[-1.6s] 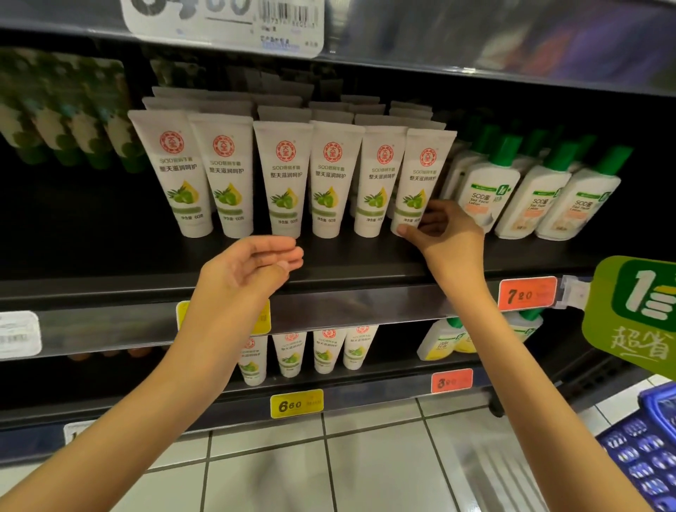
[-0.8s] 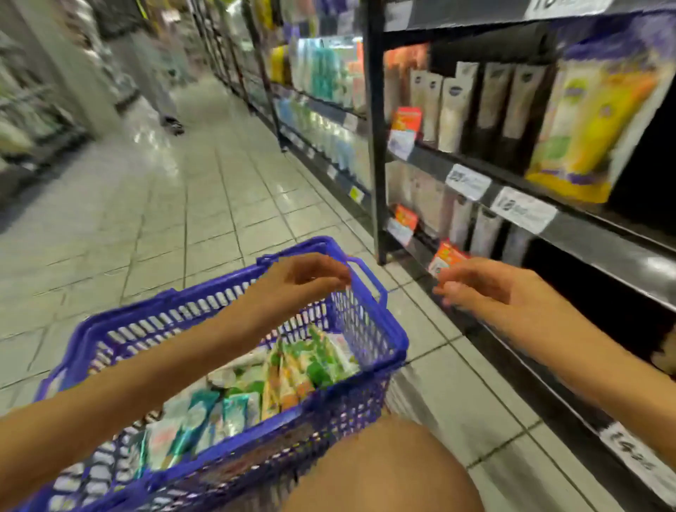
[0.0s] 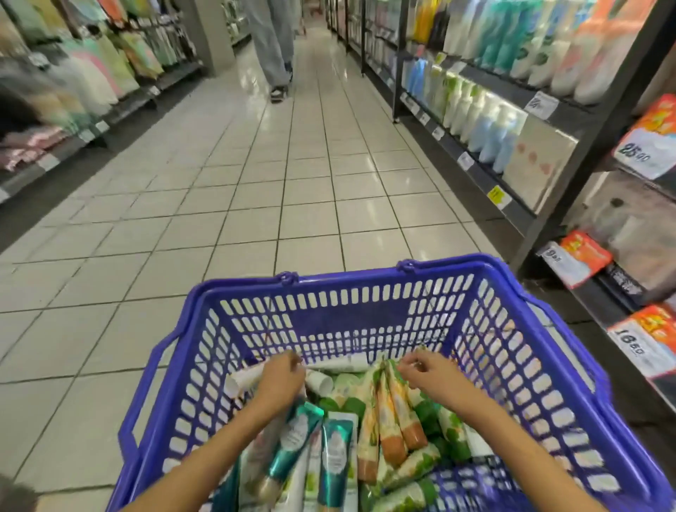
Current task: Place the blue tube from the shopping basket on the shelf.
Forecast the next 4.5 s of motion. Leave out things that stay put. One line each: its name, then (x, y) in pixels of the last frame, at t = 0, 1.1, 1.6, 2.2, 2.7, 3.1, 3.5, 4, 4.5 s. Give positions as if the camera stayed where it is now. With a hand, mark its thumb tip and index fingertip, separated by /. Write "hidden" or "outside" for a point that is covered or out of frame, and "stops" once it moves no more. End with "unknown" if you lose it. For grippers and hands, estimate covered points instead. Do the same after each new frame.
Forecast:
teal Hand Veil tube with gold cap: (292, 445) (309, 421) (317, 352) outside hidden hidden hidden hidden hidden
teal Hand Veil tube with gold cap: (336, 462) (336, 462) (348, 417) outside hidden hidden hidden hidden hidden
left hand: (299, 365)/(300, 364) (307, 448)/(289, 429) (333, 357)/(323, 344) outside unknown
right hand: (394, 366)/(399, 376) (347, 451)/(371, 447) (330, 421)/(331, 408) outside unknown

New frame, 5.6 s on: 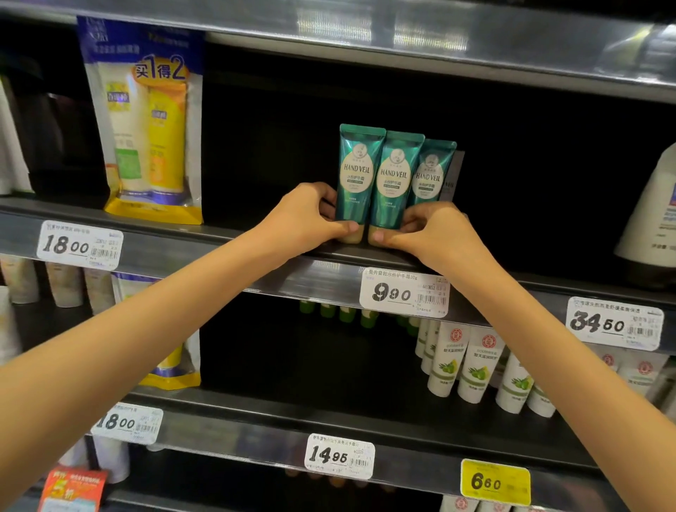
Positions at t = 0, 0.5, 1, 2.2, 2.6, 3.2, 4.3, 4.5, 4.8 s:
teal Hand Veil tube with gold cap: (357, 182) (356, 181) hidden hidden hidden hidden (349, 230) stops
teal Hand Veil tube with gold cap: (393, 186) (394, 186) hidden hidden hidden hidden (384, 230) stops
teal Hand Veil tube with gold cap: hidden hidden hidden hidden hidden hidden (259, 351) (357, 331) (413, 337)
white tube with green olive print: hidden hidden hidden hidden hidden hidden (328, 381) (414, 396) (504, 384)
left hand: (360, 226)/(349, 208) (359, 224)/(346, 206) (26, 430)/(34, 409) unknown
right hand: (367, 232)/(385, 223) (367, 233)/(383, 221) (84, 440)/(74, 423) unknown

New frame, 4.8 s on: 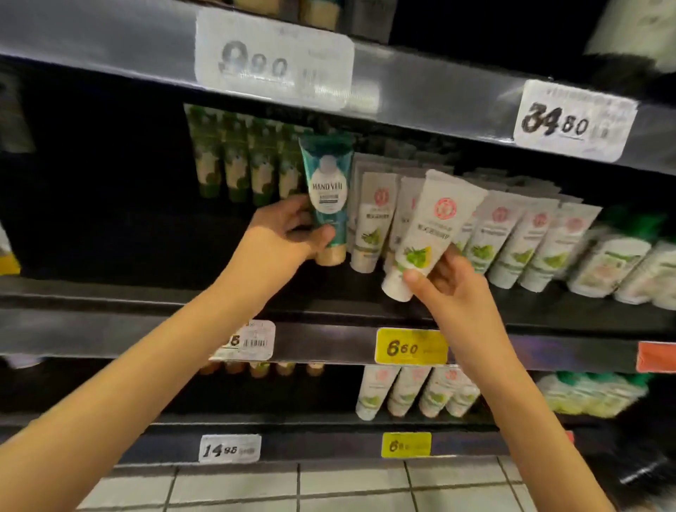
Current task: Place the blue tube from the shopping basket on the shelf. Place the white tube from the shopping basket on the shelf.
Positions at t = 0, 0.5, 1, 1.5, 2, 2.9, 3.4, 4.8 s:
teal Hand Veil tube with gold cap: (328, 197) (288, 216) (274, 222) (306, 241) (317, 103) outside outside hidden
white tube with green olive print: (431, 234) (392, 242) (387, 239) stops
left hand: (332, 227)/(330, 193) (288, 240)/(293, 207) (284, 244)/(284, 208) (317, 276)/(330, 237) (284, 165)/(314, 145) outside outside unknown
right hand: (400, 268)/(409, 241) (368, 282)/(375, 259) (366, 277)/(374, 257) (308, 295)/(317, 261) (273, 210)/(276, 140) outside outside unknown

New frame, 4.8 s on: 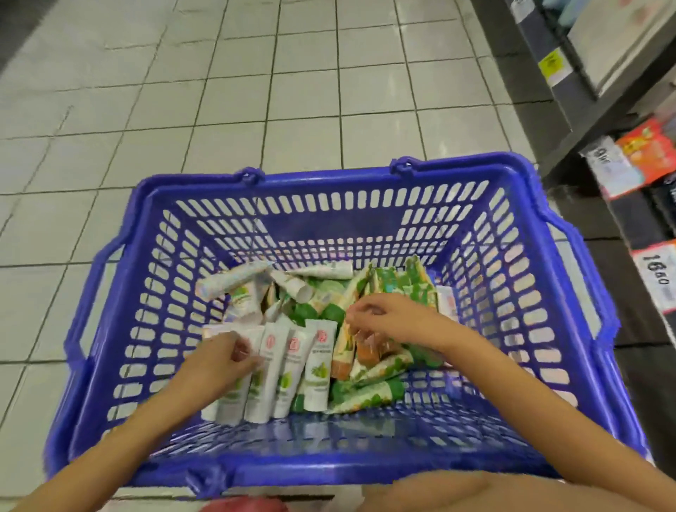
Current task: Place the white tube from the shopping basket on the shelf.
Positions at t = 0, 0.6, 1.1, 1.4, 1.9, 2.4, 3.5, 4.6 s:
white tube with green olive print: (319, 364) (319, 364) (315, 355) (386, 255) outside hidden hidden hidden
white tube with green olive print: (266, 372) (277, 367) (268, 317) (330, 270) outside hidden hidden hidden
left hand: (259, 358)/(250, 355) (290, 370)/(276, 348) (282, 313)/(279, 298) (354, 282)/(349, 255) outside unknown
right hand: (341, 314)/(340, 322) (316, 373)/(321, 380) (306, 359)/(310, 356) (385, 257)/(377, 248) outside unknown

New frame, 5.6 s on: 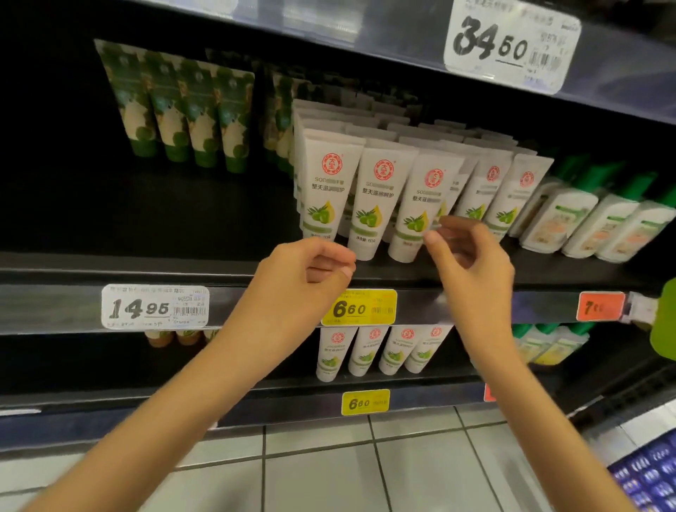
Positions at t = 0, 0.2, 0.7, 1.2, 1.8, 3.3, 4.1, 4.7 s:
white tube with green olive print: hidden hidden outside outside outside hidden (388, 275) (475, 215)
white tube with green olive print: hidden hidden hidden hidden hidden hidden (285, 252) (375, 206)
left hand: (357, 262)/(370, 253) (252, 304)/(276, 291) unknown
right hand: (428, 229)/(437, 215) (299, 276)/(287, 259) unknown

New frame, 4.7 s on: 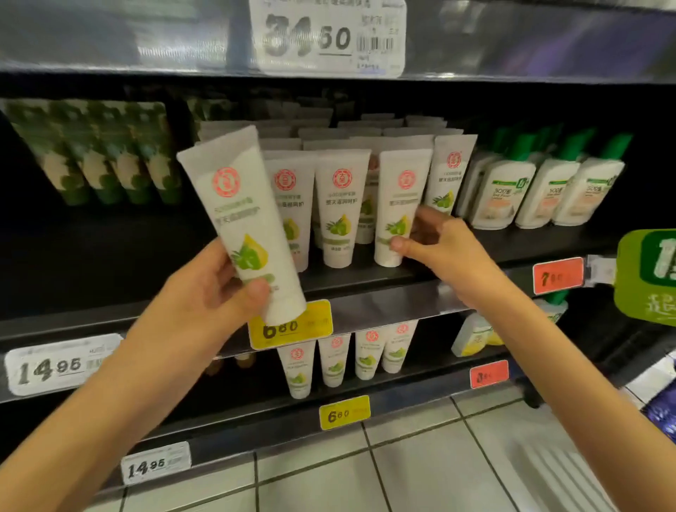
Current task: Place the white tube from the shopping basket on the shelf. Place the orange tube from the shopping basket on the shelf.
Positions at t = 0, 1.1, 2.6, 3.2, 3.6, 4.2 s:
white tube with green olive print: (245, 225) (289, 265) (435, 196) hidden hidden hidden
left hand: (268, 296)/(275, 227) (314, 308)/(305, 263) (331, 308)/(354, 297) outside unknown
right hand: (386, 239)/(385, 212) (382, 245)/(393, 226) (433, 223)/(446, 199) outside unknown

